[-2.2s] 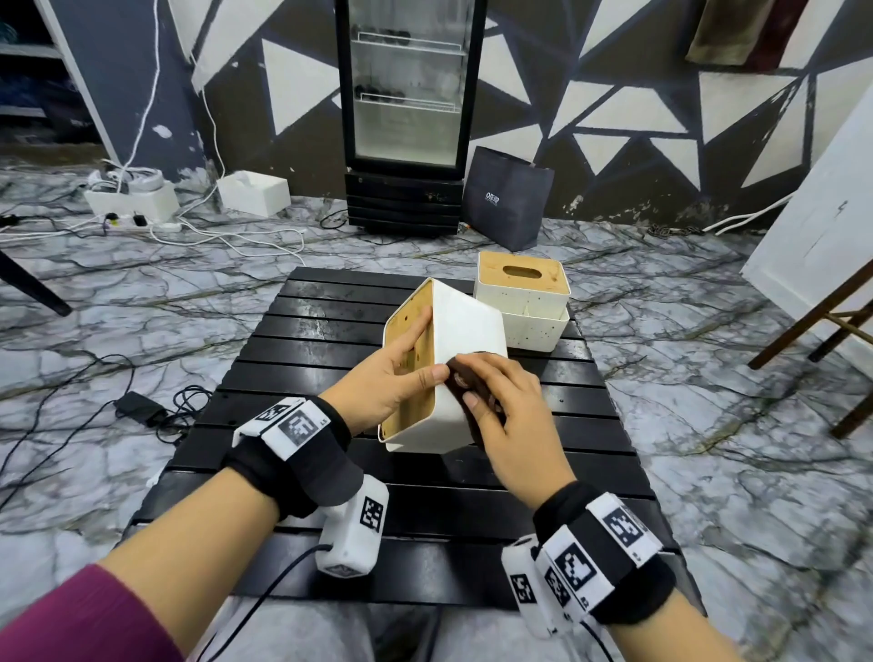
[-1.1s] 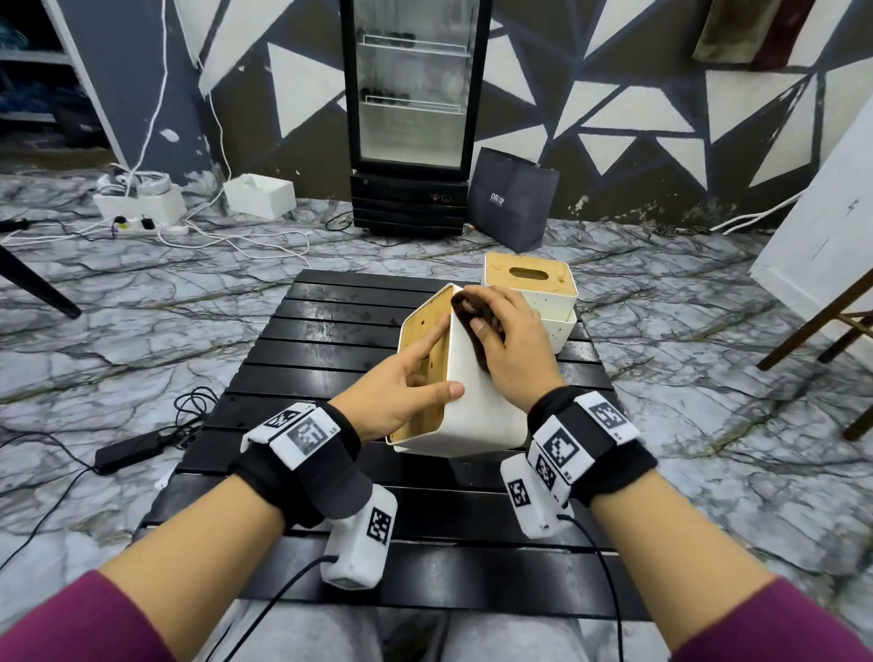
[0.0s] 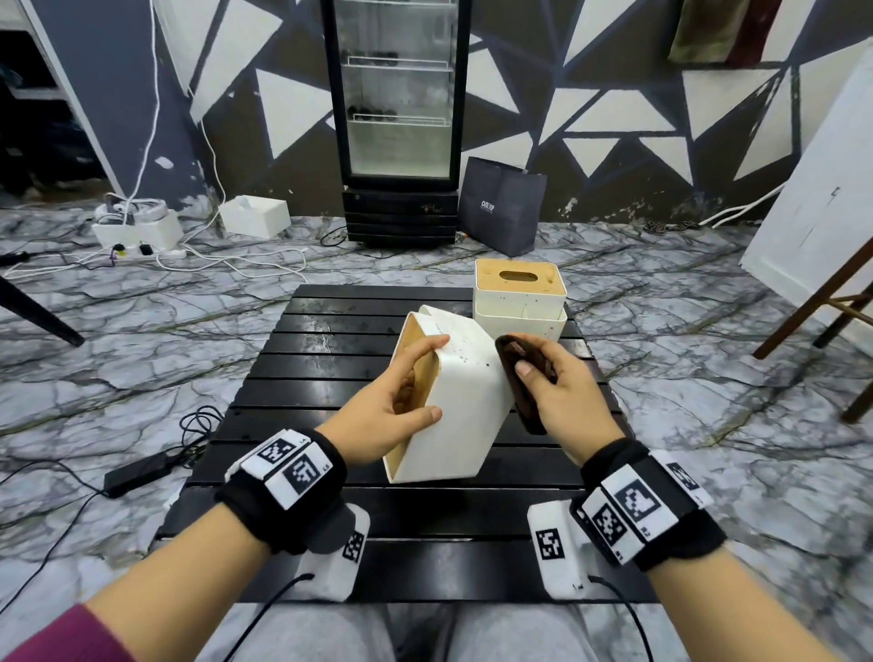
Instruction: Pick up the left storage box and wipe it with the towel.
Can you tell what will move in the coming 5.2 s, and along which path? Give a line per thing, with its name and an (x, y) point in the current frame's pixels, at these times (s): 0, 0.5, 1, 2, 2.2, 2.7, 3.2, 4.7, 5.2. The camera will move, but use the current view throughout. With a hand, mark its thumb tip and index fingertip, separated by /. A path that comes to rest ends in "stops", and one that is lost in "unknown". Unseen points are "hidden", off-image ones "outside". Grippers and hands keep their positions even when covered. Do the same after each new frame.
dark brown towel: (524, 378) (515, 398) (481, 381) (470, 393) (480, 381) (482, 375) (467, 372) (461, 381) (467, 357)
left hand: (449, 409)/(452, 336) (459, 398)/(425, 327) (444, 398)/(419, 334) (455, 396)/(420, 331) (462, 396)/(422, 327) (460, 394)/(428, 327) (449, 393)/(427, 327) (452, 407)/(433, 326) (461, 412)/(439, 327)
right hand: (517, 364)/(505, 334) (511, 388)/(500, 360) (486, 380)/(474, 356) (476, 390)/(457, 367) (485, 376)/(471, 357) (483, 372)/(467, 352) (472, 373)/(455, 354) (470, 387)/(456, 357) (475, 362)/(462, 334)

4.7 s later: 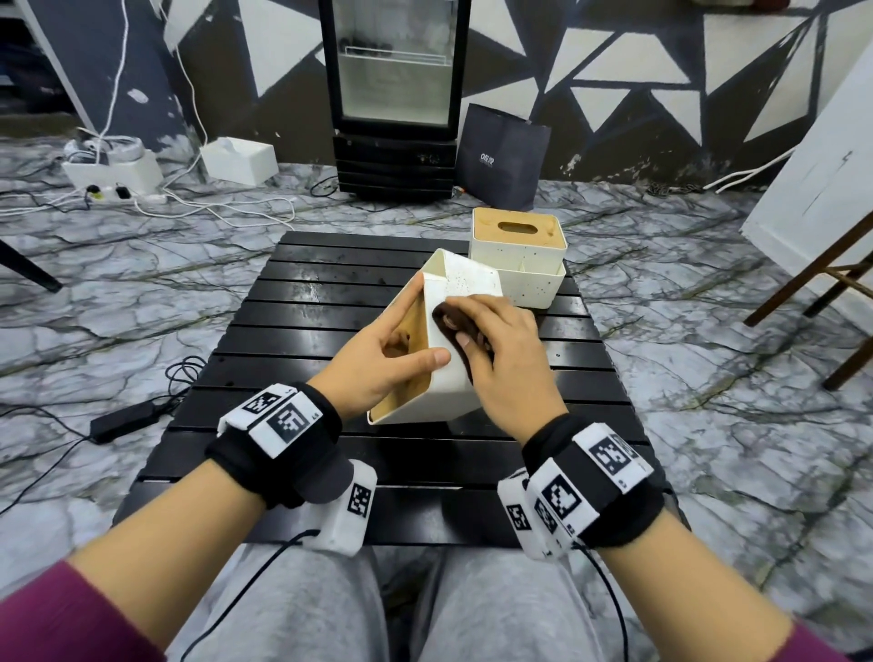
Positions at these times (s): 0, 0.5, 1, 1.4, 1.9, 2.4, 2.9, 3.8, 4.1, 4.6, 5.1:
dark brown towel: (454, 328) (461, 303) (461, 303) (460, 299) (482, 339) (481, 335) (467, 326) (481, 293) (473, 300) (474, 289) (481, 279)
left hand: (443, 354)/(426, 268) (453, 360)/(432, 270) (466, 360)/(440, 266) (469, 352)/(436, 262) (450, 342)/(430, 262) (445, 345)/(430, 264) (443, 345)/(428, 264) (429, 330)/(429, 269) (431, 330)/(431, 269) (436, 335)/(436, 269) (454, 338)/(444, 269)
right hand: (463, 334)/(450, 303) (469, 308)/(456, 279) (469, 313)/(455, 280) (466, 306)/(452, 276) (486, 343)/(474, 312) (484, 339)/(471, 309) (475, 332)/(461, 303) (492, 302)/(473, 269) (483, 315)/(463, 283) (488, 296)/(468, 259) (492, 285)/(473, 249)

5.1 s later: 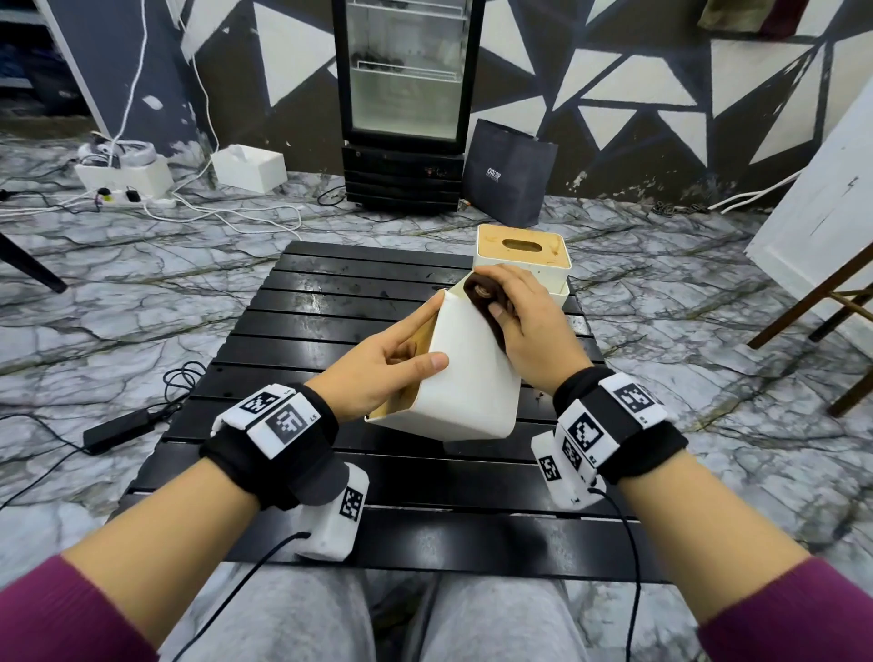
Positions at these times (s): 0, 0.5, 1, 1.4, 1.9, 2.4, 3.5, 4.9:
white storage box with wooden lid: (450, 363) (446, 359) (444, 358) (444, 358) (446, 361) (450, 363) (441, 374) (478, 395)
dark brown towel: (484, 299) (490, 323) (466, 358) (462, 346) (467, 328) (497, 303) (514, 327) (527, 331)
left hand: (455, 360)/(447, 289) (445, 350)/(440, 289) (431, 351)/(435, 289) (436, 351)/(438, 289) (444, 353)/(447, 287) (439, 361)/(448, 291) (449, 400)/(425, 296) (467, 394)/(458, 331)
right hand: (495, 305)/(477, 269) (498, 337)/(488, 298) (474, 378)/(456, 334) (468, 361)/(454, 318) (466, 342)/(458, 306) (501, 310)/(490, 279) (512, 307)/(495, 279) (534, 338)/(521, 314)

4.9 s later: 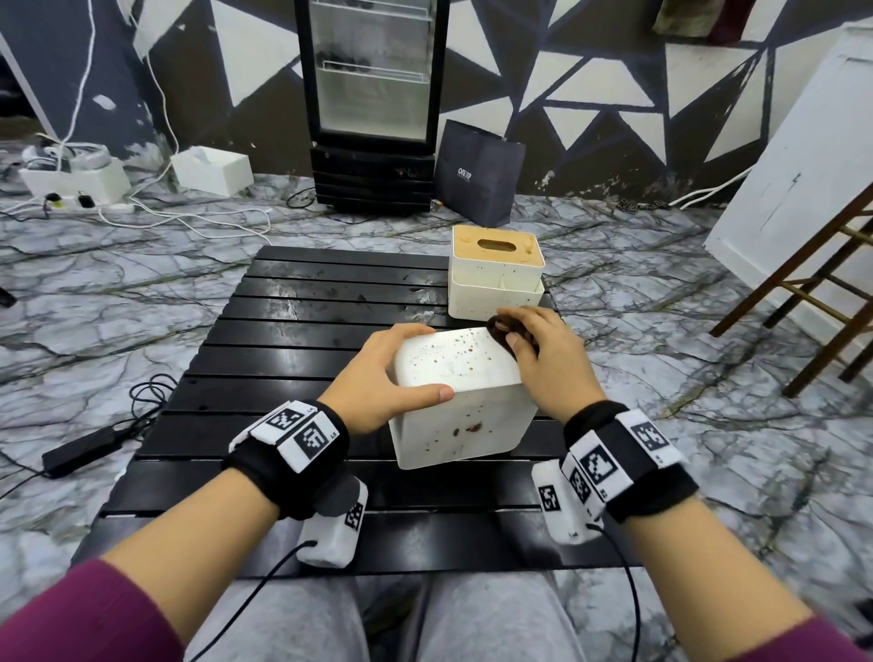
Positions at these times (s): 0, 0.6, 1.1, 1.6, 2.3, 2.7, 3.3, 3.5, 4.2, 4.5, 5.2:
white storage box with wooden lid: (462, 396) (458, 397) (453, 399) (453, 398) (455, 398) (458, 391) (456, 379) (455, 381) stops
dark brown towel: (506, 330) (488, 341) (476, 350) (473, 351) (473, 336) (478, 345) (472, 334) (470, 354) (470, 355) (469, 362) (477, 325)
left hand: (452, 395)/(440, 333) (453, 397)/(443, 333) (456, 398)/(441, 332) (457, 398)/(443, 333) (460, 397)/(442, 332) (465, 396)/(438, 330) (453, 374)/(448, 325) (452, 375)/(454, 326) (457, 374)/(461, 328) (443, 379)/(452, 336) (457, 376)/(460, 333)
right hand: (514, 337)/(500, 314) (502, 351)/(490, 326) (489, 353)/(473, 328) (487, 350)/(473, 332) (483, 339)/(470, 317) (487, 350)/(471, 328) (480, 343)/(459, 321) (475, 366)/(451, 343) (475, 366)/(454, 344) (476, 374)/(453, 351) (486, 332)/(467, 312)

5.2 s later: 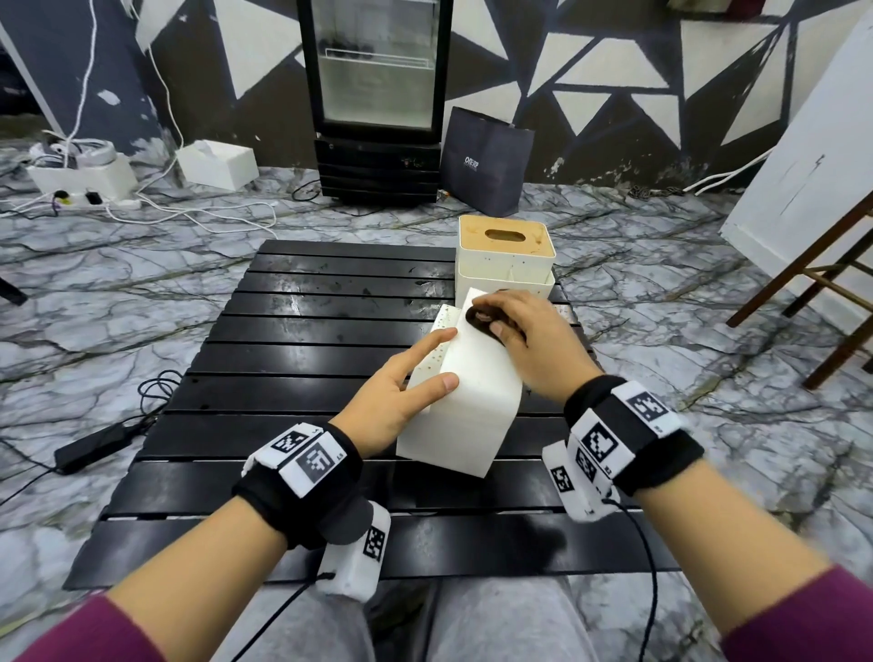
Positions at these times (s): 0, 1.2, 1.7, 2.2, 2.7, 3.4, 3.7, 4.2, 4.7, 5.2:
white storage box with wooden lid: (462, 386) (463, 376) (417, 364) (406, 360) stops
dark brown towel: (484, 319) (562, 351) (448, 353) (438, 335) (444, 329) (455, 341) (445, 353) (425, 344) (412, 348) (424, 355)
left hand: (463, 375)/(466, 329) (502, 373)/(463, 299) (413, 330)/(400, 291) (408, 331)/(393, 291) (406, 332)/(394, 293) (392, 323)/(377, 291) (391, 322)/(376, 290) (391, 326)/(379, 290) (387, 323)/(372, 291) (396, 324)/(376, 291)
right hand: (494, 328)/(474, 307) (554, 346)/(542, 318) (448, 349)/(443, 311) (442, 349)/(438, 299) (444, 338)/(439, 290) (459, 350)/(452, 307) (447, 360)/(435, 315) (426, 353)/(417, 303) (416, 361)/(407, 311) (420, 365)/(416, 317)

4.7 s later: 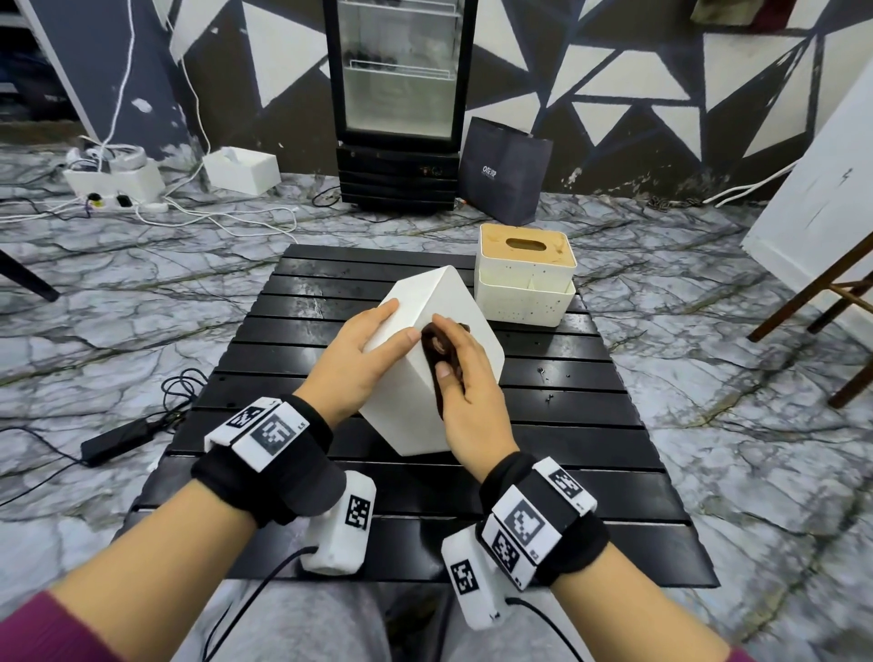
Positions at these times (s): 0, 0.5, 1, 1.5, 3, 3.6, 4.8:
white storage box with wooden lid: (428, 362) (429, 362) (431, 364) (464, 387) (456, 390) (422, 394) (432, 373)
dark brown towel: (438, 354) (449, 361) (484, 343) (542, 318) (517, 312) (512, 407) (477, 335)
left hand: (415, 328)/(398, 296) (423, 330)/(402, 297) (430, 337)/(416, 298) (488, 406)/(460, 313) (424, 414)/(437, 324) (391, 338)/(354, 293) (454, 362)/(432, 304)
right hand: (441, 367)/(435, 317) (445, 370)/(443, 323) (481, 352)/(481, 308) (535, 325)/(526, 279) (515, 314)/(500, 296) (505, 402)/(481, 379) (473, 341)/(462, 317)

